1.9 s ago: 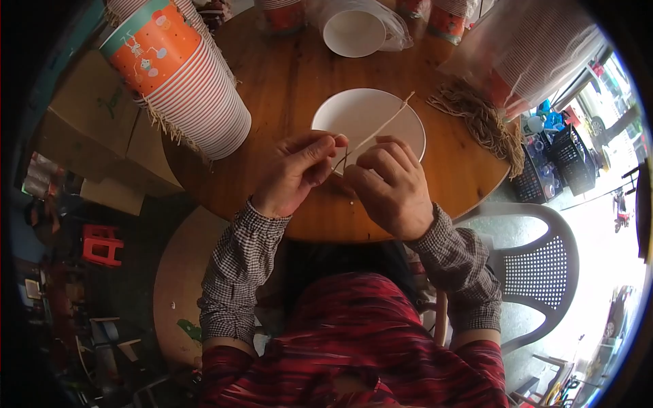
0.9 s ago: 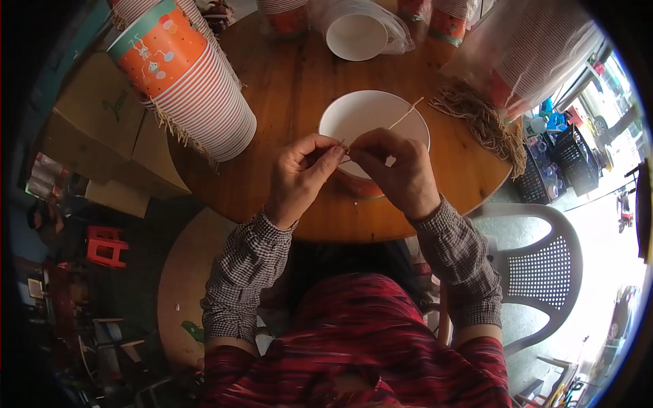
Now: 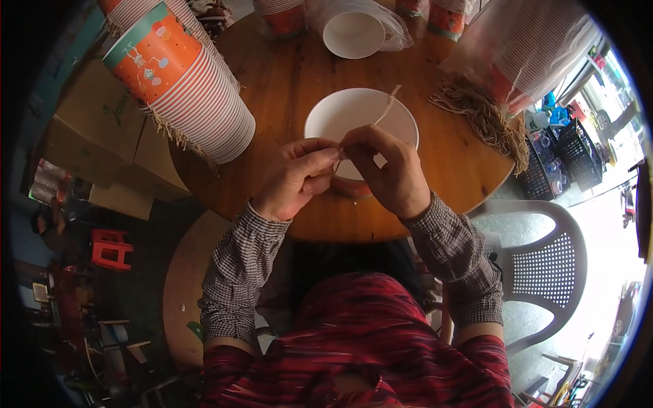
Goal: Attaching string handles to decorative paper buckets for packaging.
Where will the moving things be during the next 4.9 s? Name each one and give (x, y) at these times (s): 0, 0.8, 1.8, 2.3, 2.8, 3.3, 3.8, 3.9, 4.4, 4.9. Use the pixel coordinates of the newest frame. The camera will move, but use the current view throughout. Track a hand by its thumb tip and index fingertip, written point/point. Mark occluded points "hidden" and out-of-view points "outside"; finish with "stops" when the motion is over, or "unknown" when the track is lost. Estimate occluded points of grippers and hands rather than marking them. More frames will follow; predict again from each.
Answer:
orange Halloween paper bucket: (361, 135) (355, 131) (345, 128) (350, 129) (339, 138) (343, 133) (345, 135) (345, 135) (355, 141) (352, 144)
tan twine string: (377, 122) (365, 121) (364, 116) (371, 110) (379, 122) (372, 122) (369, 130) (368, 129) (382, 117) (394, 121)
left hand: (328, 149)/(338, 150) (330, 148)/(339, 146) (337, 164)/(340, 154) (351, 145)/(348, 139) (323, 157)/(317, 156) (351, 148)/(352, 136) (373, 154)/(360, 150) (371, 149)/(358, 150) (332, 166)/(321, 171) (343, 192)/(344, 174)
right hand: (356, 151)/(352, 143) (355, 147)/(349, 141) (361, 133)/(365, 131) (354, 132)/(353, 118) (379, 104)/(381, 96) (376, 100)/(378, 93) (367, 100)/(369, 93) (366, 101)/(369, 93) (404, 76)/(406, 70) (414, 88)/(412, 88)

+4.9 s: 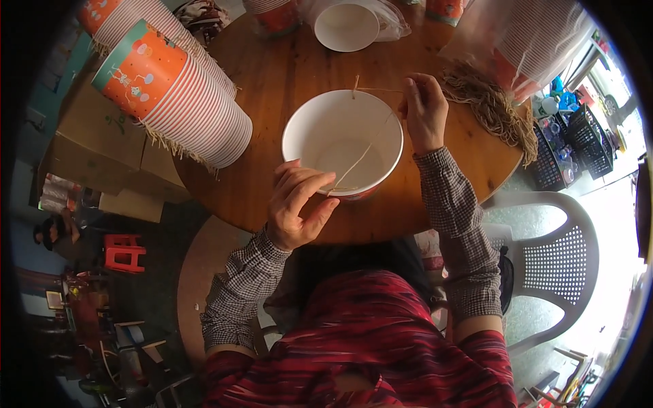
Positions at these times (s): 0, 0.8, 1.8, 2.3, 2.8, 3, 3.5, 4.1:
orange Halloween paper bucket: (343, 144) (348, 139) (350, 127) (350, 127) (354, 126) (358, 128) (364, 129) (364, 128)
tan twine string: (390, 115) (397, 154) (391, 149) (388, 147) (396, 149) (399, 148) (406, 154) (365, 172)
left hand: (336, 194)/(335, 177) (338, 186)/(335, 186) (343, 176)/(340, 162) (344, 172)/(347, 158) (347, 178)/(352, 163) (350, 176)/(349, 168) (345, 176)/(346, 171) (343, 169)/(347, 159)
right hand: (409, 79)/(408, 79) (410, 155)/(415, 143) (350, 194)/(351, 185) (379, 182)/(377, 175) (365, 188)/(365, 178) (363, 182)/(366, 175) (354, 172)/(357, 166) (386, 174)/(387, 165)

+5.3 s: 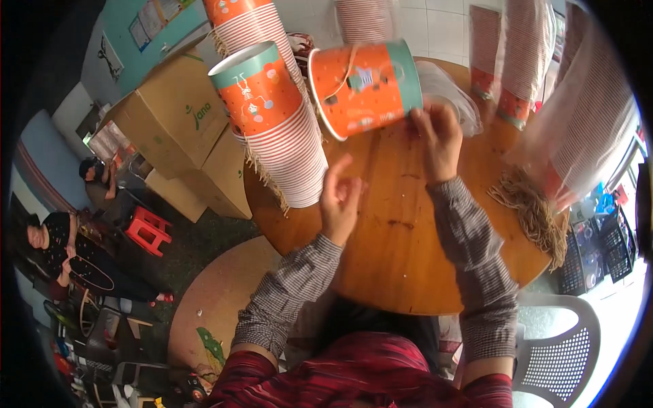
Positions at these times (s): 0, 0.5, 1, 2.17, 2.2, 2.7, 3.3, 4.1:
orange Halloween paper bucket: (364, 89) (246, 44) (254, 90) stops
orange Halloween paper bucket: (428, 116) (428, 116) (428, 116) (428, 116) (428, 116) (428, 116) (432, 118) (390, 215)
left hand: (360, 181)/(348, 158) (415, 201)/(414, 198) (420, 206)/(419, 203) (416, 198)/(417, 197) (415, 194)/(416, 195) (398, 136)/(394, 130) (407, 129)/(399, 128) (392, 141)/(393, 138)
right hand: (417, 110)/(417, 103) (264, 2)/outside (243, 52)/(248, 45) (362, 51)/(362, 46) (388, 59)/(390, 62) (452, 131)/(459, 131) (454, 135)/(460, 122) (459, 232)/(457, 209)

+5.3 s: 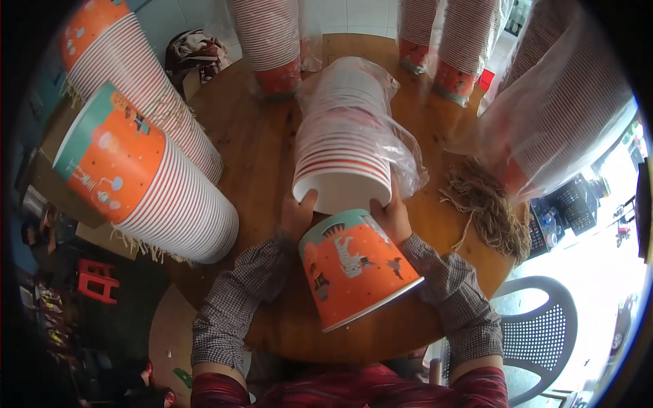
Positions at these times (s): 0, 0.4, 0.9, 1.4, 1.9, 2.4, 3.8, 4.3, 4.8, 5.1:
stack of paper buckets in plastic sleeve: (345, 138) (334, 153) (342, 150) (357, 158) (339, 159) (335, 155) (357, 153) (359, 168) (343, 131) (346, 116)
left hand: (315, 189)/(313, 181) (269, 201)/(286, 179) (309, 132)/(301, 116) (305, 101)/(311, 105) (300, 155)/(303, 149) (300, 152)/(299, 149) (284, 164)/(286, 156) (283, 219)/(294, 219) (303, 204)/(309, 202) (303, 196)/(309, 196)
right hand: (377, 199)/(395, 163) (398, 204)/(396, 179) (388, 135)/(388, 134) (408, 120)/(401, 124) (407, 134)/(386, 139) (385, 151)/(378, 147) (399, 155)/(402, 151) (396, 221)/(399, 203) (378, 167)/(376, 162) (374, 150)/(377, 144)

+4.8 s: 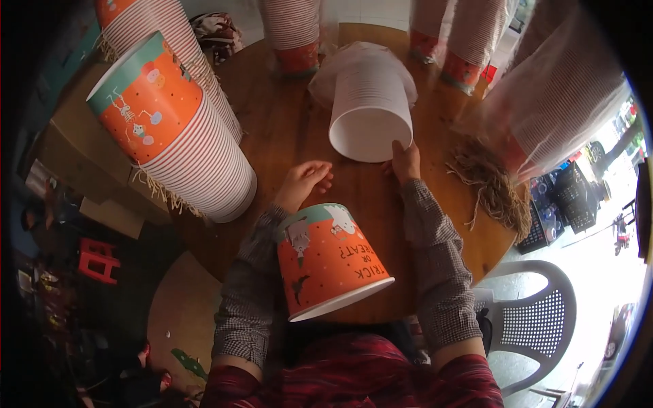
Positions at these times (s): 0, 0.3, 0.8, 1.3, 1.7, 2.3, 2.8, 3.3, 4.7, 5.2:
orange Halloween paper bucket: (330, 261) (330, 261) (330, 261) (353, 270) (359, 174) (368, 154) (377, 151) stops
stack of paper buckets in plastic sleeve: (367, 102) (371, 90) stops
tan twine string: hidden hidden hidden hidden (474, 206) (478, 203) (461, 195) (465, 200) (425, 215) (431, 214)
left hand: (327, 165)/(331, 166) (326, 159)/(331, 161) (288, 165)/(320, 172) (301, 227)/(305, 224) (302, 156)/(308, 156) (317, 135)/(317, 127) (329, 188)/(335, 213) (414, 199)/(413, 191) (366, 239)/(365, 244) (356, 200)/(359, 203)
right hand: (396, 140)/(394, 136) (392, 125)/(395, 121) (412, 173)/(406, 174) (475, 173)/(477, 172) (486, 189)/(487, 187) (472, 222)/(472, 220) (418, 190)/(420, 185) (421, 196)/(419, 192) (482, 160)/(485, 154) (367, 212)/(362, 209)

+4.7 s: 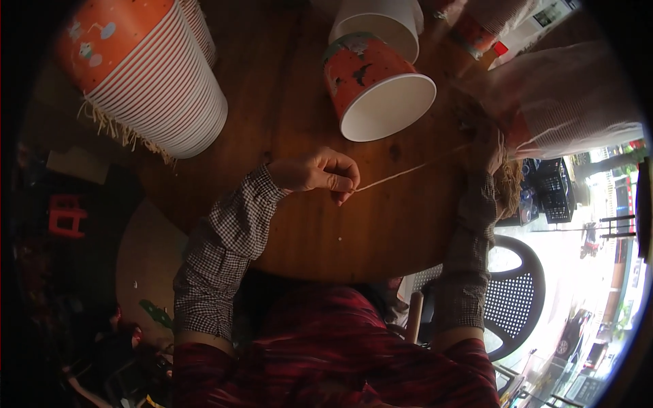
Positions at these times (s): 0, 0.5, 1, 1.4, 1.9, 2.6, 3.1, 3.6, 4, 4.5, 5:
tan twine string: (418, 167) (432, 168) (425, 151) (420, 151) (421, 151) (422, 152) (423, 152) (424, 152) (432, 152) (424, 152) (422, 152)
left hand: (355, 186)/(352, 191) (348, 139)/(349, 142) (343, 124)/(344, 149) (354, 135)/(353, 161) (353, 142)/(352, 150) (353, 144)/(350, 149) (352, 148)/(346, 147) (353, 145)/(346, 142) (347, 137)/(342, 137) (356, 139)/(353, 162) (350, 149)/(348, 151)
right hand: (484, 124)/(488, 120) (359, 153)/(353, 150) (368, 147)/(366, 149) (360, 151)/(357, 148) (360, 150)/(360, 148) (364, 148)/(365, 151) (363, 152)/(369, 149) (367, 149)/(371, 150) (379, 142)/(383, 141) (368, 153)/(371, 148) (367, 154)/(370, 150)

